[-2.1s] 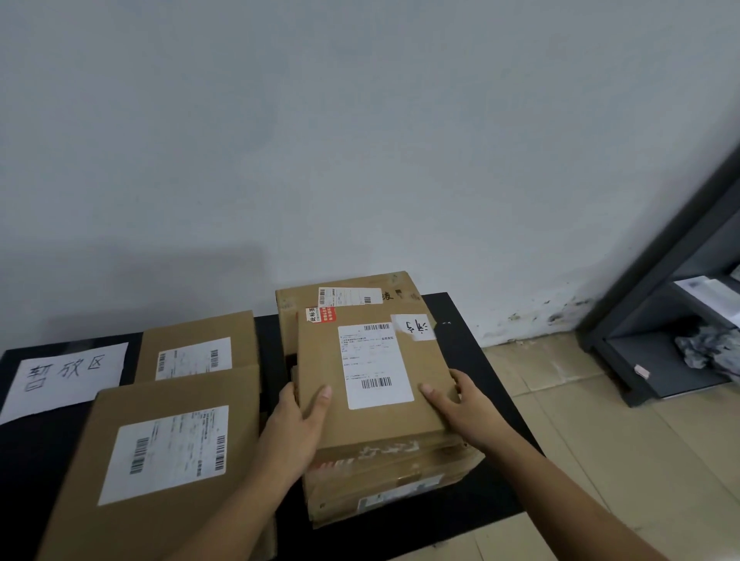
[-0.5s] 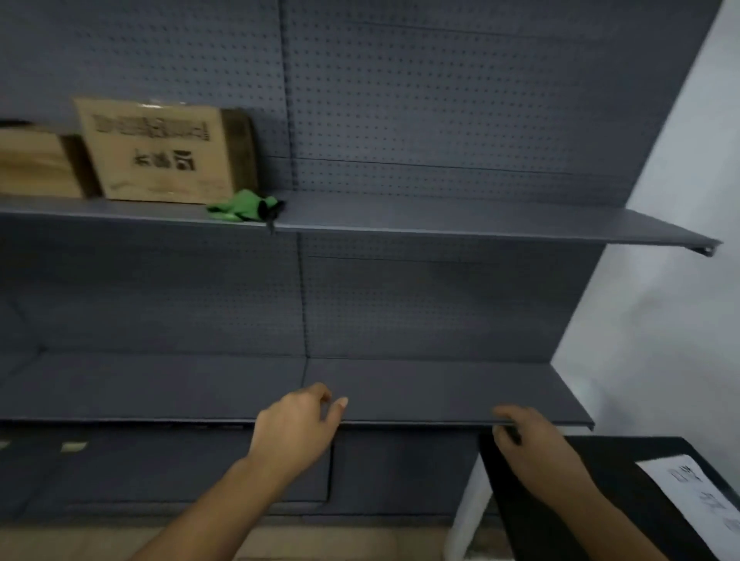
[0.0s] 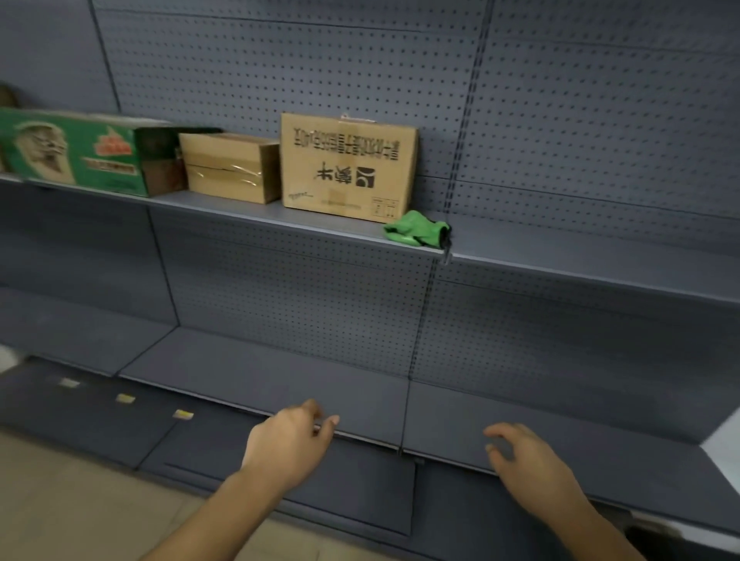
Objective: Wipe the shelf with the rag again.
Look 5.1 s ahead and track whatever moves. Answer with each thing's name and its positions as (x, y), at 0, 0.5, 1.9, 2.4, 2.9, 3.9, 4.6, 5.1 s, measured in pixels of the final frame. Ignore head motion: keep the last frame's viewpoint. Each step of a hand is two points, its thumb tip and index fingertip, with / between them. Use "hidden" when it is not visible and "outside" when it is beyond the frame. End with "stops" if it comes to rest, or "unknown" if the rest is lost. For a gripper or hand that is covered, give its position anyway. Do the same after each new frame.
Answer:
green rag with black trim: (417, 230) (417, 230) hidden hidden (400, 427) (396, 384) (328, 431) (401, 392)
left hand: (335, 413)/(319, 420) (282, 383)/(270, 389) (275, 382)/(274, 383) (255, 404)/(249, 400) (273, 415)/(272, 408) (283, 429)/(278, 411) unknown
right hand: (488, 443)/(483, 430) (398, 320)/(393, 312) unknown

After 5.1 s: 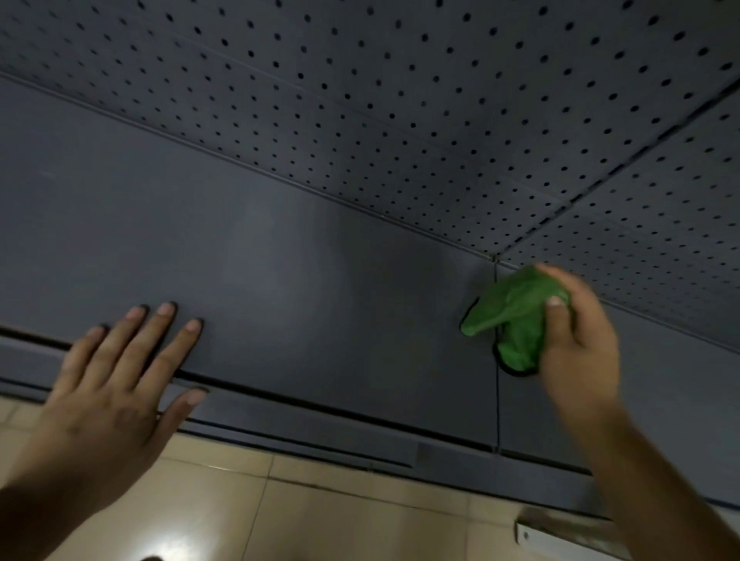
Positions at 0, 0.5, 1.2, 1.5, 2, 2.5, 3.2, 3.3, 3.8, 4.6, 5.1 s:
green rag with black trim: (517, 315) (437, 258) (222, 269) (219, 375) (461, 325) (414, 288) (401, 266) (391, 255) (321, 215) (75, 324) (311, 270)
left hand: (194, 387)/(183, 320) (197, 393)/(184, 325) (187, 394)/(169, 324) (188, 392)/(170, 322) (111, 339)/(109, 280) (81, 331)/(89, 280) (78, 333)/(85, 288) (73, 334)/(81, 288) (78, 331)/(85, 287) outside outside
right hand: (552, 300)/(536, 270) (410, 262)/(446, 239) (231, 297)/(218, 259) (236, 401)/(216, 368) (483, 322)/(464, 310) (410, 285)/(427, 266) (394, 261)/(418, 249) (388, 253)/(409, 234) (314, 216)/(339, 197) (74, 360)/(72, 314) (308, 245)/(318, 260)

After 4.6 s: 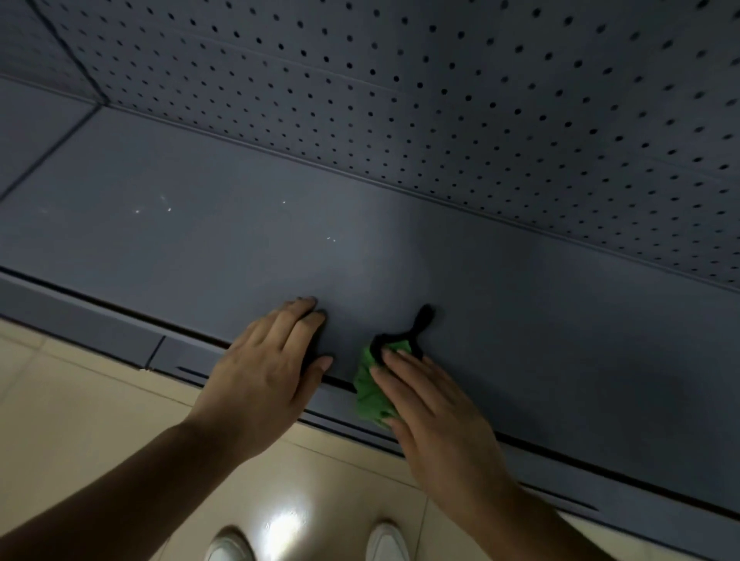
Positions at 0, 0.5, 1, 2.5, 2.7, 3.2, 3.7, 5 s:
green rag with black trim: (384, 377) (582, 326) (467, 234) (428, 288) (439, 299) (444, 278) (382, 193) (229, 257)
left hand: (322, 358)/(313, 321) (321, 358)/(316, 326) (315, 364)/(315, 333) (218, 327)/(229, 303) (187, 309)/(196, 278) (121, 293)/(132, 247) (123, 306)/(136, 274) (116, 304)/(126, 272)
right hand: (393, 411)/(377, 367) (592, 304)/(577, 312) (462, 239)/(478, 215) (443, 265)/(435, 248) (444, 277)/(449, 257) (418, 291)/(457, 256) (367, 207)/(392, 182) (251, 241)/(239, 206)

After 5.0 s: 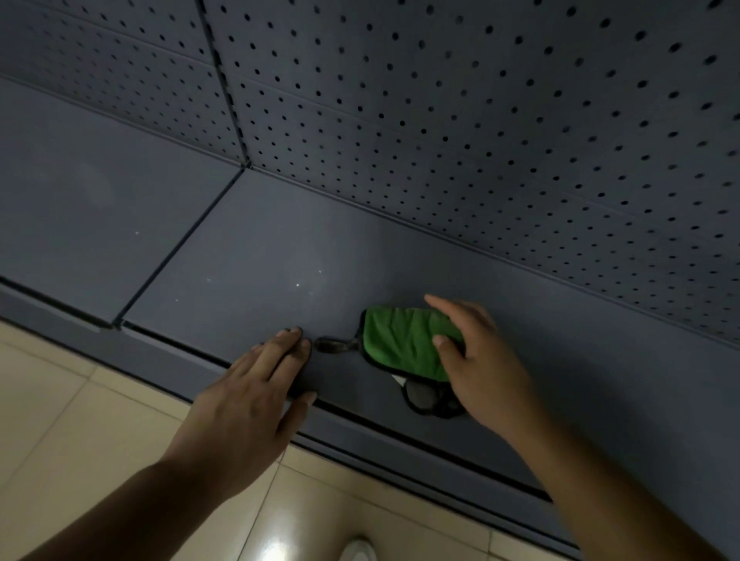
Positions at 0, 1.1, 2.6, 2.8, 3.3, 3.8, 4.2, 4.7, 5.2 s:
green rag with black trim: (412, 348) (468, 278) (274, 369) (386, 314) (306, 214) (142, 281) (154, 366) (389, 309) (196, 321)
left hand: (306, 394)/(294, 352) (302, 401)/(303, 352) (156, 357)/(173, 326) (126, 352)/(143, 316) (69, 312)/(68, 246) (70, 311)/(77, 259) (73, 312)/(75, 260) (78, 314)/(75, 261) (87, 318)/(81, 262)
right hand: (437, 334)/(422, 297) (464, 296)/(488, 273) (281, 386)/(286, 352) (371, 315)/(393, 309) (295, 228)/(325, 207) (111, 311)/(147, 261) (182, 390)/(139, 346) (403, 316)/(403, 277) (152, 360)/(213, 304)

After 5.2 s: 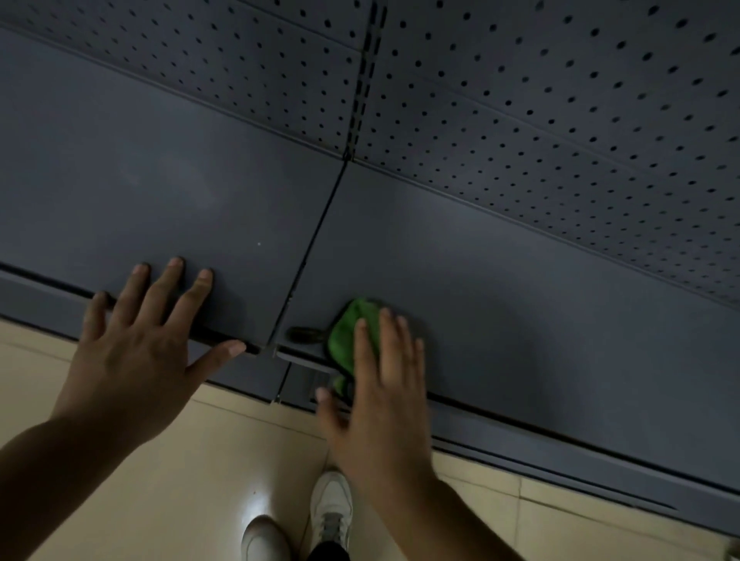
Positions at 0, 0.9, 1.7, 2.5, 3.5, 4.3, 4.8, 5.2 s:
green rag with black trim: (354, 338) (312, 300) (260, 176) (134, 288) (285, 180) (51, 151) (41, 308) (212, 225)
left hand: (235, 341)/(199, 275) (165, 301)/(139, 243) (70, 264)/(59, 233) (66, 267)/(60, 232) outside outside outside outside
right hand: (322, 383)/(363, 318) (317, 326)/(300, 282) (254, 193)/(277, 159) (156, 326)/(130, 269) (265, 196)/(306, 171) (56, 180)/(68, 134) (82, 333)/(19, 288) (222, 248)/(209, 200)

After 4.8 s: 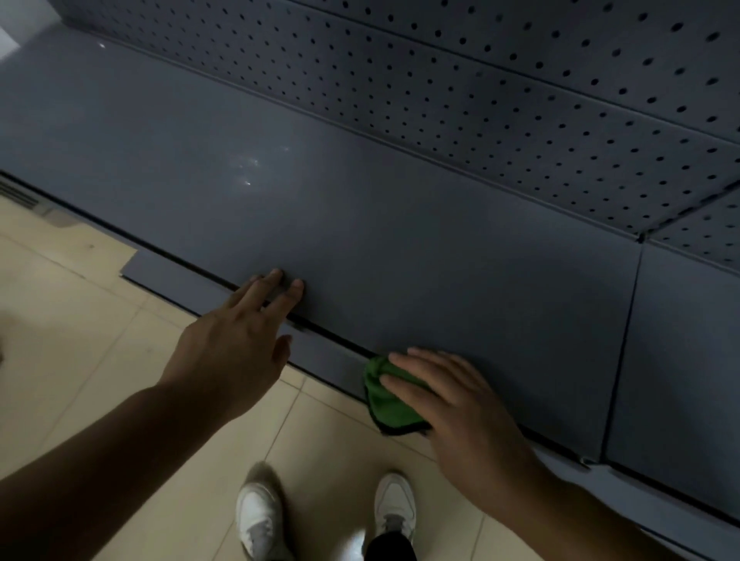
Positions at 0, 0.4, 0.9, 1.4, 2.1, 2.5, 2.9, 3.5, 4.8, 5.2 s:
green rag with black trim: (394, 396) (544, 329) (539, 276) (503, 203) (252, 268) (309, 332) (470, 248) (352, 138) (368, 219) (384, 219)
left hand: (297, 332)/(303, 267) (268, 338)/(284, 284) (234, 302)/(249, 261) (234, 296)/(251, 244) (211, 319)/(212, 252) (172, 278)/(180, 228) (93, 234)/(143, 200) (126, 254)/(143, 236) (13, 177)/(17, 135) (38, 187)/(16, 131)
right hand: (423, 422)/(383, 378) (555, 354)/(544, 304) (515, 292)/(559, 270) (468, 204)/(529, 193) (242, 297)/(258, 255) (314, 345)/(309, 300) (458, 252)/(491, 242) (331, 147)/(371, 128) (348, 232)/(400, 225) (361, 242)/(411, 228)

